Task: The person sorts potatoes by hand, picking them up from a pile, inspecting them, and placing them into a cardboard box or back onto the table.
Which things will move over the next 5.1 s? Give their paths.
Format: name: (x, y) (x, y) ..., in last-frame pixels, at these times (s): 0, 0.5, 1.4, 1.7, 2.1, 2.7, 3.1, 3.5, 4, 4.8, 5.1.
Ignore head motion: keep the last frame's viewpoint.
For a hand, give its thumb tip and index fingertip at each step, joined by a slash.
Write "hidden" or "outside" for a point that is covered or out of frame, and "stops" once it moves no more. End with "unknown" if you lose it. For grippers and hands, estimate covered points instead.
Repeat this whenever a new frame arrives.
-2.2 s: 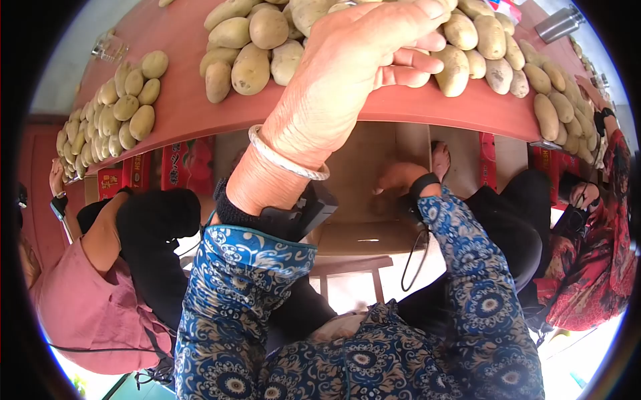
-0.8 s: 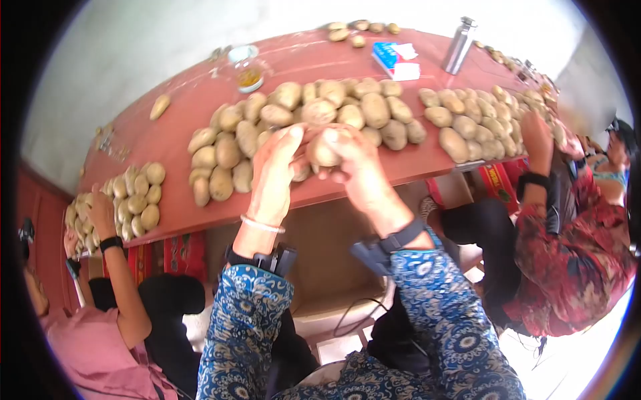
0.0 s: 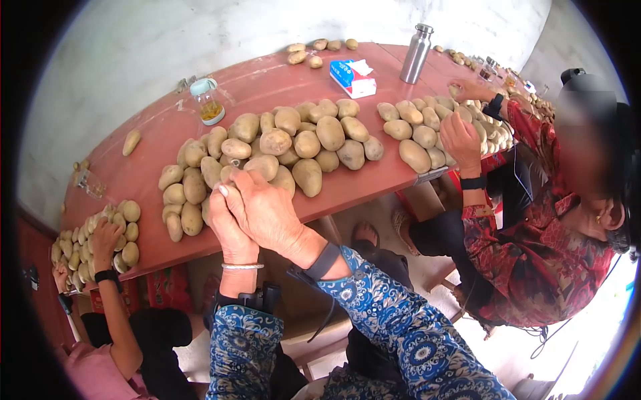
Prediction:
oval tan potato with a crease: (229, 190) (231, 204) (237, 205) (238, 203) (238, 204) (242, 200) (260, 198) (242, 207) (254, 195) (263, 199) (257, 194)
left hand: (212, 187)/(231, 179) (215, 194)/(235, 180) (220, 194)/(240, 183) (224, 192)/(243, 178) (227, 194)/(245, 177) (227, 189)/(246, 172) (250, 180)/(260, 169) (220, 191)/(239, 183) (221, 185)/(243, 168) (296, 205)/(262, 170) (280, 200)/(259, 175)
right hand: (226, 191)/(234, 182) (233, 207)/(233, 188) (235, 218)/(239, 190) (236, 216)/(240, 188) (237, 217)/(241, 191) (243, 206)/(243, 187) (260, 174)/(261, 174) (240, 216)/(248, 190) (252, 193)/(257, 182) (259, 193)/(273, 189) (265, 180)/(271, 177)

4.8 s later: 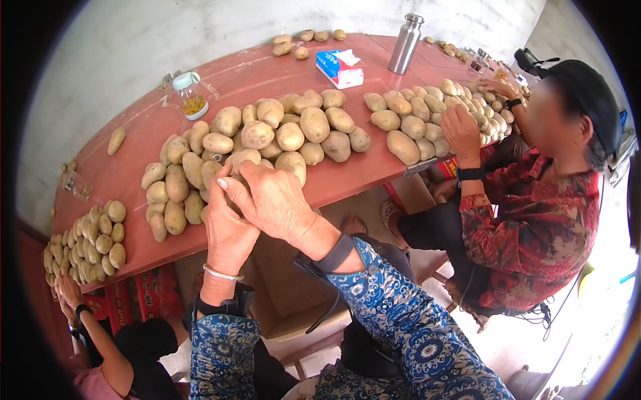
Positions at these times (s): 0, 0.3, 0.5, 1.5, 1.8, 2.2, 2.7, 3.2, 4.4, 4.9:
oval tan potato with a crease: (237, 193) (229, 188) (202, 178) (233, 181) (234, 172) (241, 172) (242, 171) (243, 172) (257, 178) (263, 190)
left hand: (268, 197)/(232, 161) (252, 192)/(230, 166) (214, 173)/(220, 175) (211, 170)/(245, 170) (252, 186)/(226, 151) (254, 184)/(232, 151) (252, 181)/(234, 152) (252, 186)/(238, 155) (269, 182)/(252, 153) (250, 174)/(254, 161)
right hand: (227, 183)/(243, 180) (231, 168)/(240, 167) (258, 130)/(248, 143) (234, 173)/(235, 154) (238, 173)/(239, 156) (257, 156)/(247, 150) (255, 158)/(248, 153) (252, 175)/(246, 151) (267, 168)/(264, 167) (275, 170)/(264, 172)

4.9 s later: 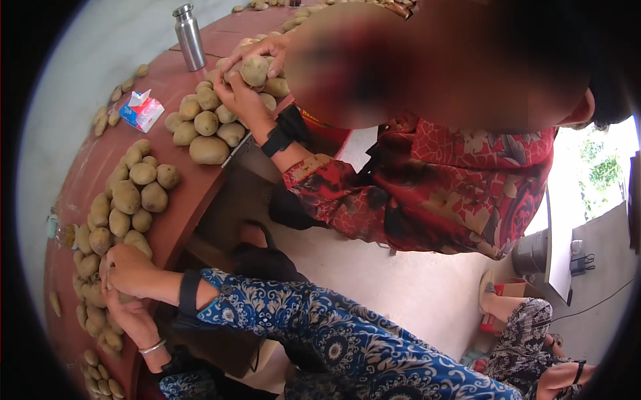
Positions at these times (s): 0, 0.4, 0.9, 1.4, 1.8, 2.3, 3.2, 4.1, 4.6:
oval tan potato with a crease: (122, 290) (122, 305) (113, 314) (110, 326) (108, 329) (109, 327) (109, 328) (102, 321) (95, 315)
left hand: (107, 286)/(107, 269) (101, 293)/(105, 278) (93, 304)/(99, 292) (90, 318)/(97, 304) (90, 321)/(96, 308) (94, 320)/(100, 304) (96, 321)/(101, 306) (94, 326)/(92, 309) (91, 324)/(87, 307)
right hand: (113, 275)/(110, 280) (106, 283)/(108, 283) (99, 302)/(103, 299) (103, 319)/(104, 311) (104, 329)/(102, 318) (106, 329)/(103, 318) (104, 333)/(102, 320) (102, 327)/(89, 311) (97, 317)/(84, 298)

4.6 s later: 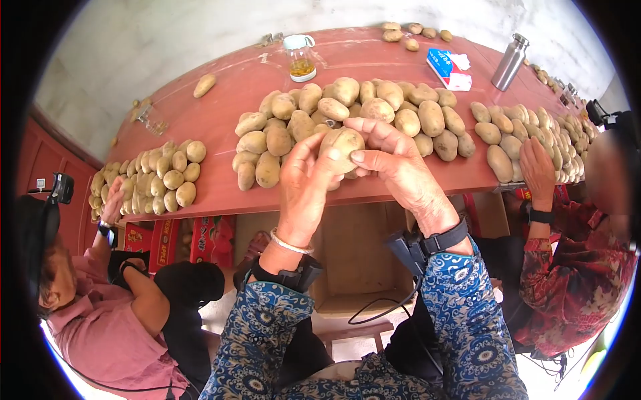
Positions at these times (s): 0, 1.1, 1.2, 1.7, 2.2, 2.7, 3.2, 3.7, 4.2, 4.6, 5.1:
oval tan potato with a crease: (342, 149) (345, 150) (346, 150) (349, 147) (355, 150) (355, 151) (355, 153) (356, 153) (358, 152) (372, 146) (365, 165)
left hand: (331, 148)/(328, 132) (358, 159)/(339, 134) (358, 156)/(341, 133) (359, 150)/(344, 131) (370, 161)/(347, 126) (349, 138)/(365, 148) (324, 131)/(359, 166) (314, 131)/(352, 170) (316, 128)/(352, 166) (372, 152)/(356, 129) (374, 182)/(363, 145)
right hand: (354, 155)/(345, 125) (359, 144)/(353, 129) (359, 143)/(353, 130) (364, 135)/(360, 126) (366, 132)/(364, 135) (366, 133)/(359, 135) (355, 145)/(354, 132) (349, 156)/(348, 133) (346, 166)/(348, 135) (375, 134)/(368, 133) (355, 153)/(360, 147)

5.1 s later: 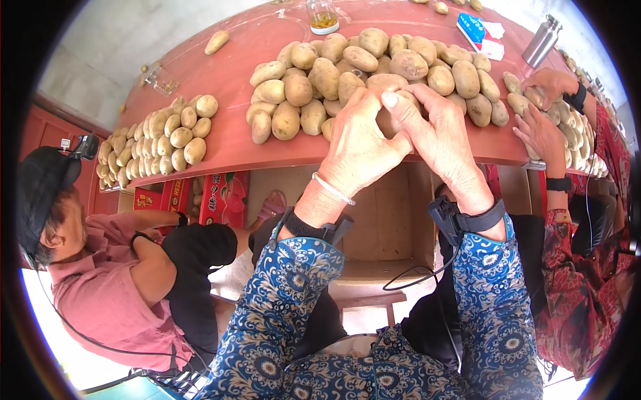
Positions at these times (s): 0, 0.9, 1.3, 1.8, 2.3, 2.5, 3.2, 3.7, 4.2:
oval tan potato with a crease: (399, 113) (396, 104) (402, 101) (400, 104) (401, 110) (400, 112) (398, 114) (385, 104) (364, 109)
left hand: (407, 134)/(396, 92) (409, 127)/(389, 81) (415, 127)/(398, 72) (411, 128)/(399, 77) (412, 131)/(402, 79) (413, 132)/(404, 81) (408, 136)/(398, 81) (412, 110)/(387, 84) (335, 77)/(367, 86)
right hand: (390, 97)/(393, 93) (407, 80)/(394, 88) (400, 95)/(387, 87) (398, 95)/(392, 85) (396, 97)/(392, 83) (393, 101)/(390, 88) (390, 103)/(384, 84) (412, 78)/(392, 97) (455, 63)/(438, 71)

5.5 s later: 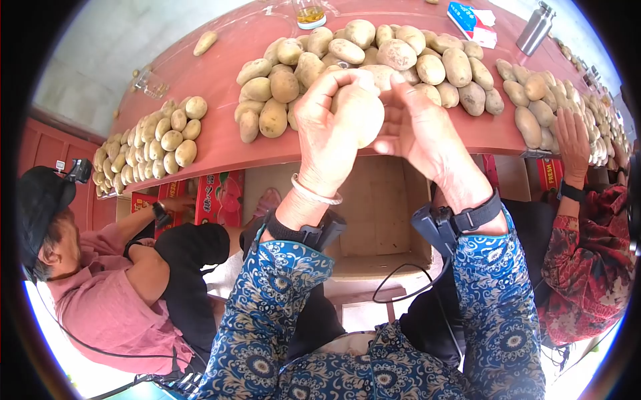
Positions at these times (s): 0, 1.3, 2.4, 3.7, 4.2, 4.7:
oval tan potato with a crease: (359, 115) (398, 158) (355, 240) stops
oblong pinkish-tan potato: (379, 77) (379, 77) (379, 77) (379, 77) (334, 80) (337, 106)
left hand: (364, 83)/(370, 79) (413, 132)/(405, 144) (382, 146)/(377, 145) (373, 140)/(370, 139) (312, 102)/(308, 89) (318, 72)/(352, 87)
right hand: (394, 78)/(370, 98) (444, 53)/(428, 48) (487, 46)/(490, 46) (379, 67)/(378, 47) (330, 93)/(334, 54) (341, 63)/(341, 49)

